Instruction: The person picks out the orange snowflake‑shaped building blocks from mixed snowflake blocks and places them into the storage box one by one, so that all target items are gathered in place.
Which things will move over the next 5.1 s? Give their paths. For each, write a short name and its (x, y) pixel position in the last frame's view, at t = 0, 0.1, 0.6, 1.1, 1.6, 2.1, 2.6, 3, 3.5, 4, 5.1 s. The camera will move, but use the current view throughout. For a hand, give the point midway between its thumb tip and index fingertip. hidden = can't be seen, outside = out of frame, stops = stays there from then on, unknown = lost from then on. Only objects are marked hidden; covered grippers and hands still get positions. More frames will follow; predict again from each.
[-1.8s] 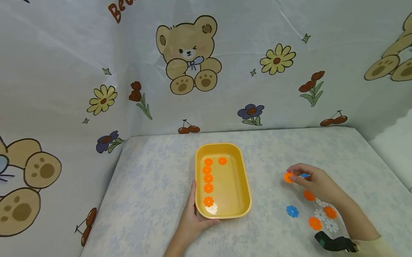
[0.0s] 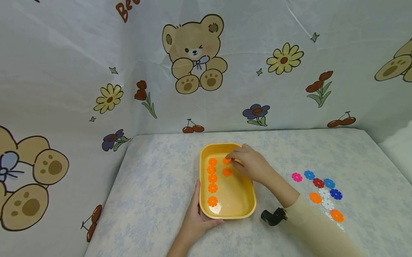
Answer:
orange snowflake block: (315, 198) (315, 198) (315, 198) (315, 198) (287, 184) (241, 180) (223, 188) (224, 184) (225, 177) stops
right hand: (233, 163) (245, 162) (316, 198) (319, 200) (289, 183) (243, 183) (225, 192) (229, 191) (230, 184) (240, 181) (324, 231)

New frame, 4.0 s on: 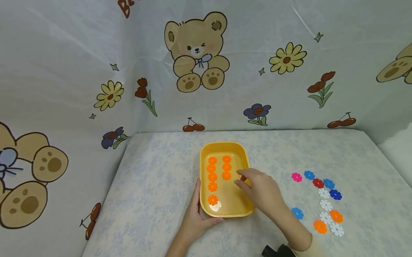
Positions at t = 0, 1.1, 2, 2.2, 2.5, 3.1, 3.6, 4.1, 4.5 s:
orange snowflake block: (320, 226) (319, 226) (293, 196) (273, 179) (247, 174) (228, 183) (228, 185) stops
right hand: (240, 180) (323, 231) (296, 194) (276, 179) (251, 173) (228, 181) (229, 185) (229, 185) (241, 172)

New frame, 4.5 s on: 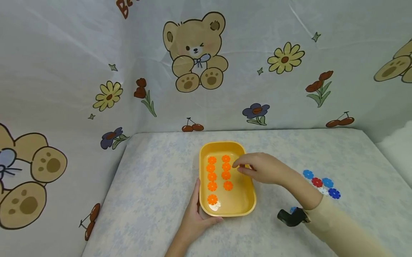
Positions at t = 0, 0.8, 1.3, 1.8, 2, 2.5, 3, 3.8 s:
orange snowflake block: (337, 213) (337, 213) (337, 212) (342, 215) (339, 211) (286, 182) (253, 175) (228, 195)
right hand: (240, 172) (336, 201) (337, 214) (341, 217) (340, 210) (290, 181) (257, 173) (229, 192)

